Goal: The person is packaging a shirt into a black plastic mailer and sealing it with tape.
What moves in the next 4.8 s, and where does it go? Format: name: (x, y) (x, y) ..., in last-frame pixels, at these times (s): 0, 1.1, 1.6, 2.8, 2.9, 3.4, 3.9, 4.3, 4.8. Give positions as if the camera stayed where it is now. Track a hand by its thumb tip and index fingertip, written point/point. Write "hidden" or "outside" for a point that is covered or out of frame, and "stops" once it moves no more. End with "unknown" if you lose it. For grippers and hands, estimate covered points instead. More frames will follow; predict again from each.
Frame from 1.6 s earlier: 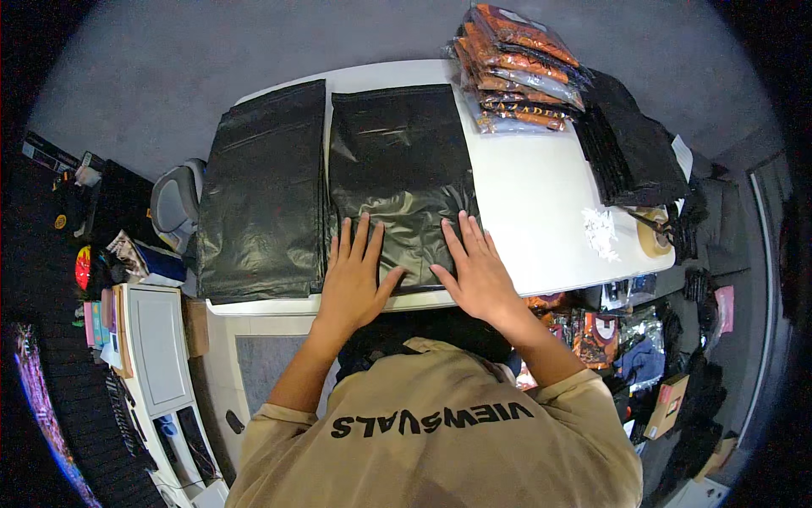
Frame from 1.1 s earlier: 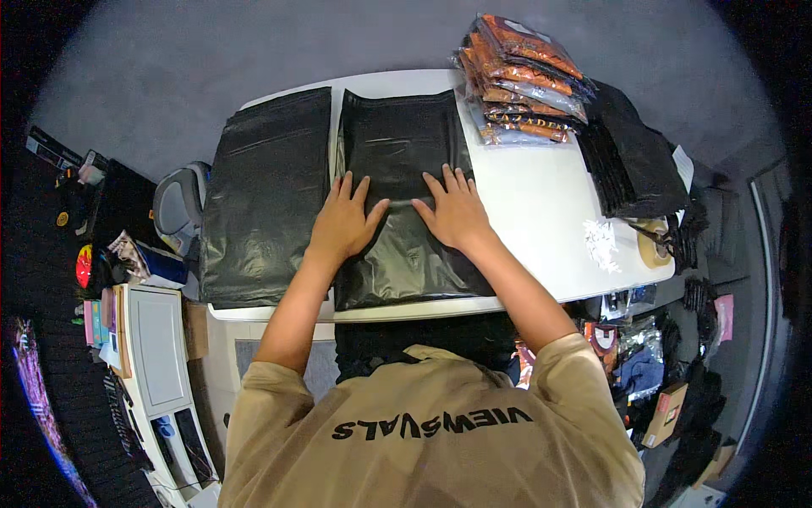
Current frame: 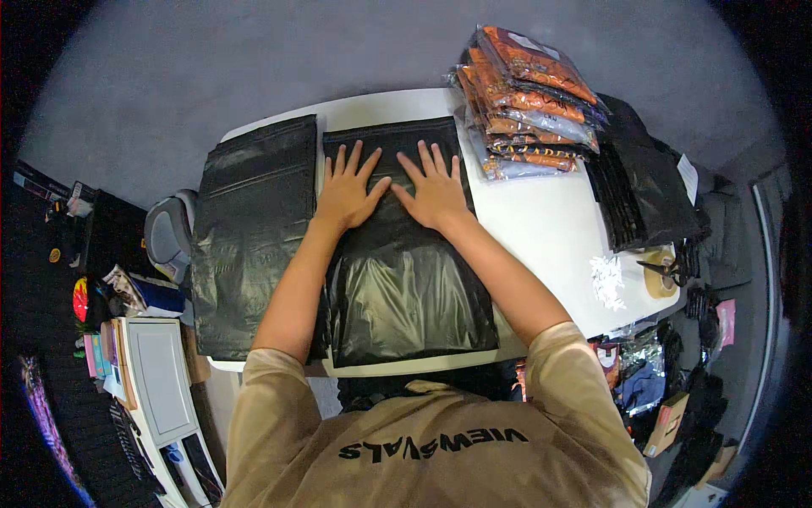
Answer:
left hand: (387, 181)/(376, 148) (393, 191)/(380, 158) (402, 271)/(392, 225) (433, 306)/(423, 254) (433, 281)/(420, 233) (349, 195)/(319, 170) (342, 158)/(316, 142) (343, 150)/(315, 134) (351, 128)/(327, 118)
right hand: (394, 187)/(401, 152) (398, 199)/(402, 166) (423, 257)/(435, 214) (415, 304)/(426, 259) (409, 274)/(423, 230) (446, 208)/(472, 180) (463, 204)/(490, 183) (418, 265)/(424, 224) (451, 241)/(466, 207)

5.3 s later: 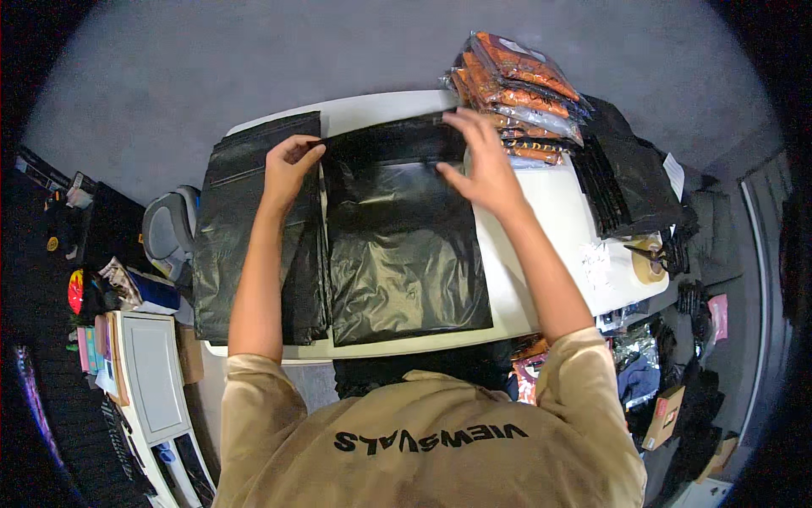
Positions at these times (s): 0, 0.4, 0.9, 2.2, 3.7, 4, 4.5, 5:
black plastic mailer: (403, 231) (405, 250) (407, 252) (403, 228) (407, 249) stops
left hand: (322, 149)/(320, 143) (326, 172)/(325, 163) (328, 188)/(328, 182) (331, 134)/(324, 134) (326, 211)/(329, 205) (323, 212)/(327, 207) (322, 215)/(325, 209) (323, 218)/(327, 213)
right hand: (444, 164)/(449, 117) (464, 151)/(466, 143) (446, 217)/(464, 196) (455, 120)/(456, 121) (468, 203)/(467, 197) (469, 208)/(463, 202) stops

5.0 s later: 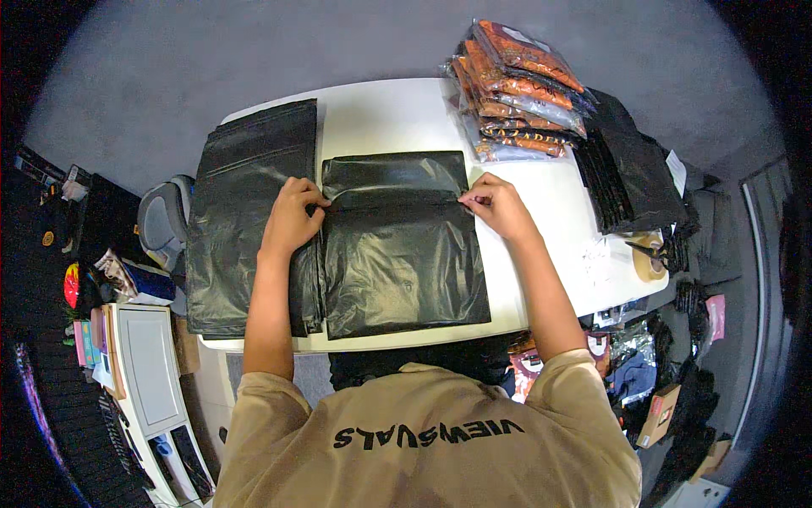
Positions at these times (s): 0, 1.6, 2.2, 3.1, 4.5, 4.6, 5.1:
left hand: (317, 209)/(321, 203) (321, 161)/(324, 157) (316, 167)/(322, 152) (317, 156)/(319, 148) (342, 215)/(344, 206) (344, 215)/(346, 207) (380, 194)/(380, 172)
right hand: (469, 202)/(462, 197) (468, 203)/(464, 197) (469, 203)/(465, 199) (472, 203)/(467, 198) (440, 193)/(438, 175) (415, 192)/(411, 162) (395, 192)/(396, 153)

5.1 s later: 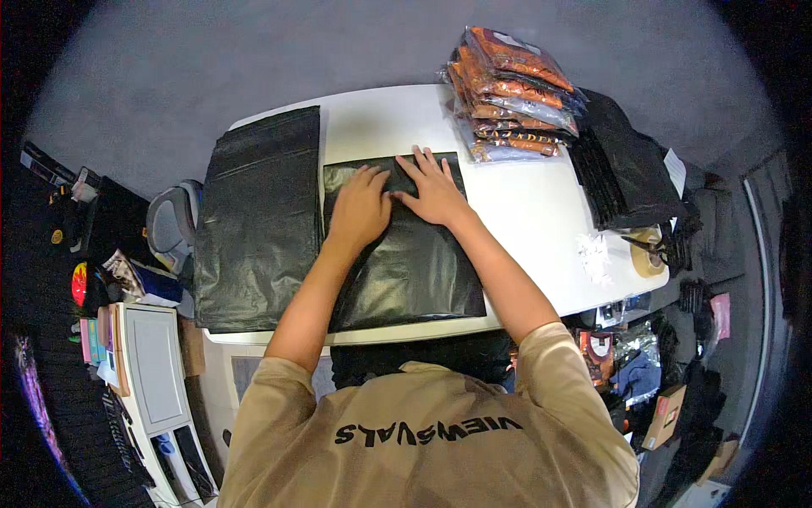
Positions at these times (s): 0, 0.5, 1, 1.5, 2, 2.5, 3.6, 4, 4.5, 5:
left hand: (383, 194)/(384, 173) (412, 183)/(411, 152) (412, 187)/(406, 154) (393, 181)/(376, 148) (377, 189)/(362, 162) (482, 345)/(500, 289) (478, 350)/(496, 297) (489, 362)/(508, 313) (494, 303)/(497, 257) (483, 259)/(484, 255)
right hand: (398, 193)/(399, 156) (460, 157)/(448, 141) (413, 183)/(417, 155) (413, 182)/(425, 151) stops

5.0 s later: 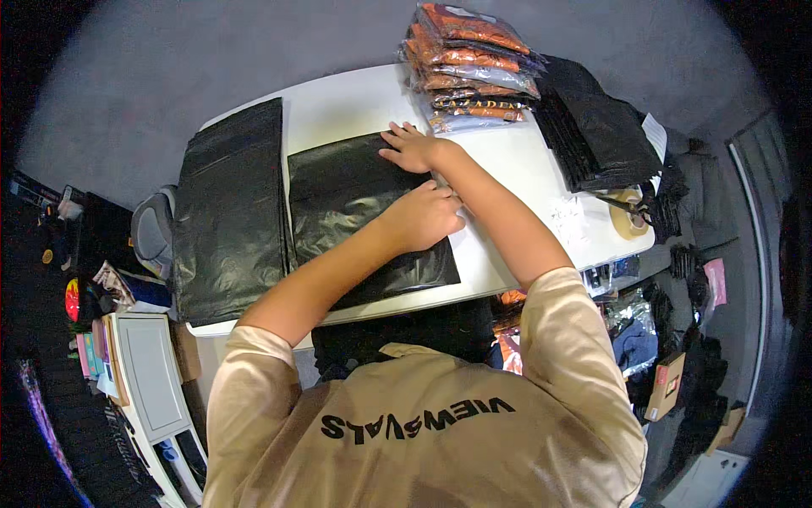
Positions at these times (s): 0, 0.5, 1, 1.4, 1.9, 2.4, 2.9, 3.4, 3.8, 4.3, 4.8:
left hand: (446, 228)/(447, 225) (428, 244)/(443, 236) (467, 263)/(464, 258) (473, 273)/(478, 269) (464, 311)/(474, 265) (439, 295)/(441, 237) (381, 271)/(371, 222) (388, 164)/(367, 139) (345, 174)/(324, 144) unknown

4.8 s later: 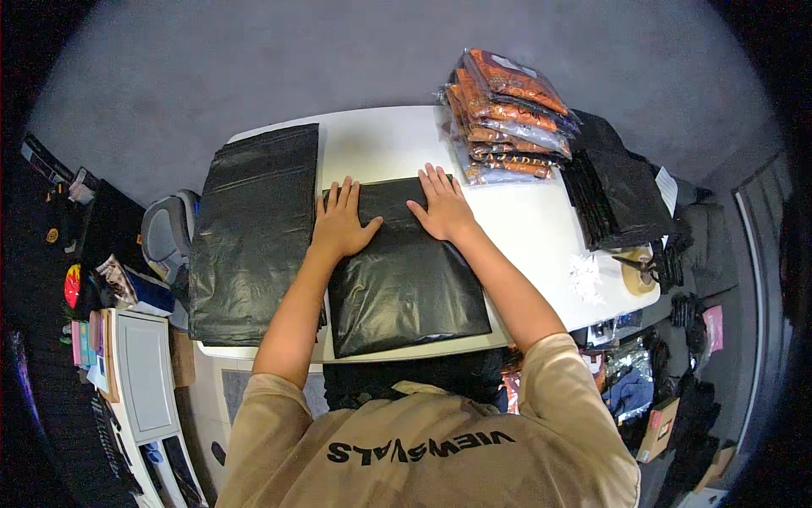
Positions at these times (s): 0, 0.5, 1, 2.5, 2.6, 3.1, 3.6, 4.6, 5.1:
black plastic mailer: (405, 264) (403, 265) (403, 267) (402, 262) (404, 262) (402, 262) (403, 272) (409, 285) (406, 289)
left hand: (378, 219)/(352, 181) (374, 215)/(335, 183) (360, 189)/(351, 172) (325, 183)/(321, 179) (324, 185)/(320, 182) (312, 183)/(307, 183) (307, 201)/(304, 200) (348, 216)/(344, 217) (359, 241)/(352, 240)
right hand: (407, 202)/(420, 170) (411, 201)/(435, 170) (404, 205)/(401, 171) (455, 176)/(460, 173) (459, 175)/(463, 172) (466, 179)/(466, 176) (475, 190)/(476, 183) (453, 208)/(455, 213) (448, 225)/(455, 228)

